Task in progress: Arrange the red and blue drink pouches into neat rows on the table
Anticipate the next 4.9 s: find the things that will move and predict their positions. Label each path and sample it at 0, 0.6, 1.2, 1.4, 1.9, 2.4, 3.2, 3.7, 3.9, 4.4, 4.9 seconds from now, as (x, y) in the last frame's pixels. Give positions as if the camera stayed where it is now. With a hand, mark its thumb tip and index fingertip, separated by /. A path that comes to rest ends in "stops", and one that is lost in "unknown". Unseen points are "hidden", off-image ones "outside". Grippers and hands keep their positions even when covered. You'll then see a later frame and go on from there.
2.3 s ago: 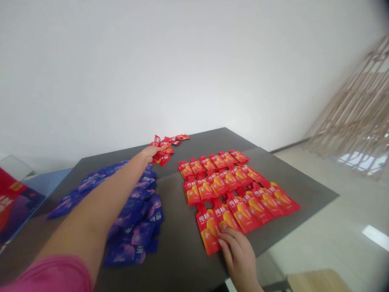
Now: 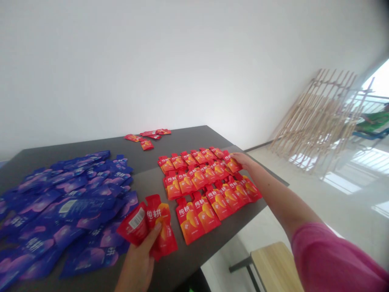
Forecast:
red drink pouch: (160, 226) (164, 226) (167, 228) (167, 228) (170, 224) (191, 232) (190, 218) stops
red drink pouch: (137, 225) (140, 225) (143, 226) (144, 226) (150, 222) (164, 228) (145, 229) (172, 231) (197, 256) (212, 206) (206, 209)
left hand: (161, 223)/(154, 212) (163, 223)/(158, 212) (166, 225)/(158, 213) (166, 225)/(158, 213) (170, 223)/(166, 211) (178, 234)/(181, 228) (157, 230)/(153, 227) (177, 242)/(178, 232) (186, 250)/(200, 238) (195, 248)/(202, 230) (195, 252)/(203, 233)
right hand: (228, 156)/(227, 157) (225, 160)/(226, 162) (226, 166)/(227, 166) (225, 164)/(227, 164) (212, 185)/(212, 185) (200, 224)/(196, 230) (196, 209)/(196, 202) (205, 230)/(196, 236) (206, 255)/(195, 239) (221, 210)/(220, 203) (217, 215)/(219, 209)

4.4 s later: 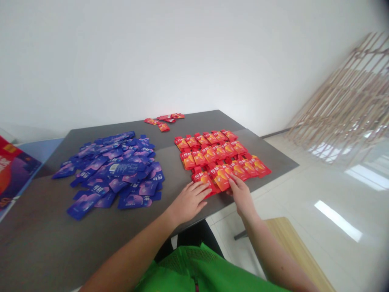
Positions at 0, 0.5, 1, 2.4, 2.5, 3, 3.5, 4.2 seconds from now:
left hand: (206, 203)/(212, 191) (206, 206)/(213, 194) (206, 205)/(213, 195) (166, 133)/(161, 123) (167, 124)/(161, 117) (174, 127)/(169, 125) (158, 129)/(157, 119) (103, 227)/(101, 213)
right hand: (229, 178)/(228, 175) (225, 183)/(227, 180) (226, 185)/(227, 182) (219, 197)/(225, 183) unknown

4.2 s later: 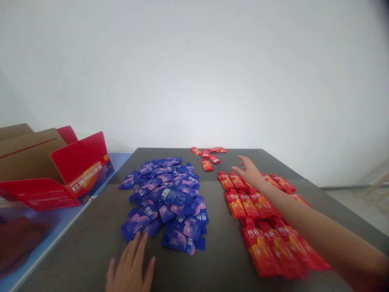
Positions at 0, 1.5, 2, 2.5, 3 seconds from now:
left hand: (145, 257)/(145, 236) (207, 178)/(204, 163) (207, 170)/(206, 169) (195, 147)/(194, 146) (202, 155)/(199, 154)
right hand: (233, 167)/(236, 156) (207, 161)/(210, 154) (207, 163)/(207, 157) (206, 166)/(208, 158) (210, 160)/(208, 160)

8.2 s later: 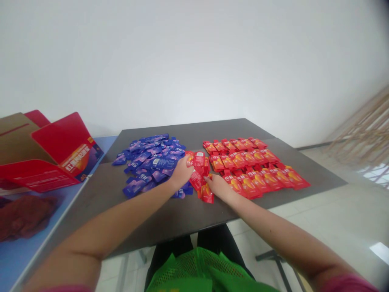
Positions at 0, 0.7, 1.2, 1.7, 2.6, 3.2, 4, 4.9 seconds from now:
red drink pouch: (207, 190) (223, 210) (243, 208) (241, 205) (268, 174) (249, 181) (251, 177) (250, 180)
right hand: (204, 178)/(204, 181) (220, 194)/(216, 206) (242, 198)/(235, 201) (238, 209)/(234, 198) (270, 181)/(271, 175) (253, 180)/(254, 179) (257, 187)/(254, 183) (263, 186)/(261, 191)

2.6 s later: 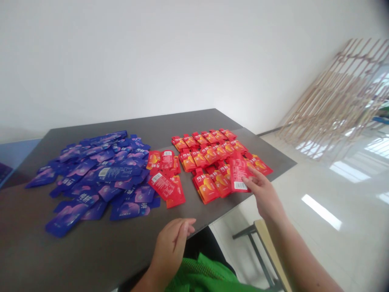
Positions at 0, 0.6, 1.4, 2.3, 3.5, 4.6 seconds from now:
red drink pouch: (238, 174) (221, 180) (223, 177) (222, 181) stops
red drink pouch: (162, 185) (162, 185) (162, 185) (162, 185) (162, 185) (224, 216)
left hand: (186, 224)/(196, 224) (179, 225)/(188, 225) (171, 217)/(177, 211) (173, 220)/(179, 214) (170, 208)/(175, 198) (193, 201)/(199, 197)
right hand: (241, 179)/(241, 170) (225, 177)/(226, 174) (229, 184)/(226, 180) (235, 183)/(233, 187) (221, 195)/(226, 183) (238, 202)/(230, 204)

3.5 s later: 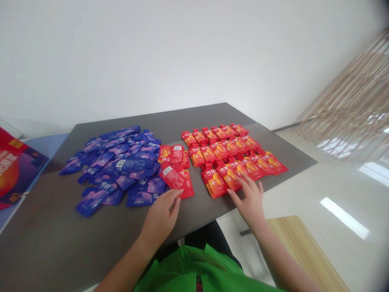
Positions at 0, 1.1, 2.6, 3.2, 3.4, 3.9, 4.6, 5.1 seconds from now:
red drink pouch: (173, 177) (233, 210) (243, 172) stops
red drink pouch: (185, 186) (185, 186) (188, 192) (222, 191) (254, 170) (254, 166) stops
left hand: (179, 199)/(184, 190) (202, 194)/(208, 190) (193, 205)/(190, 193) (231, 221)/(232, 205) (225, 209)/(229, 195) (203, 193)/(210, 185) (181, 162)/(177, 151) (167, 148)/(168, 148)
right hand: (229, 190)/(235, 179) (247, 198)/(239, 199) (256, 182)/(253, 183) (228, 189)/(220, 189) (260, 166)/(253, 164) (256, 161)/(251, 160) (257, 171)/(255, 173) (256, 178)/(252, 180)

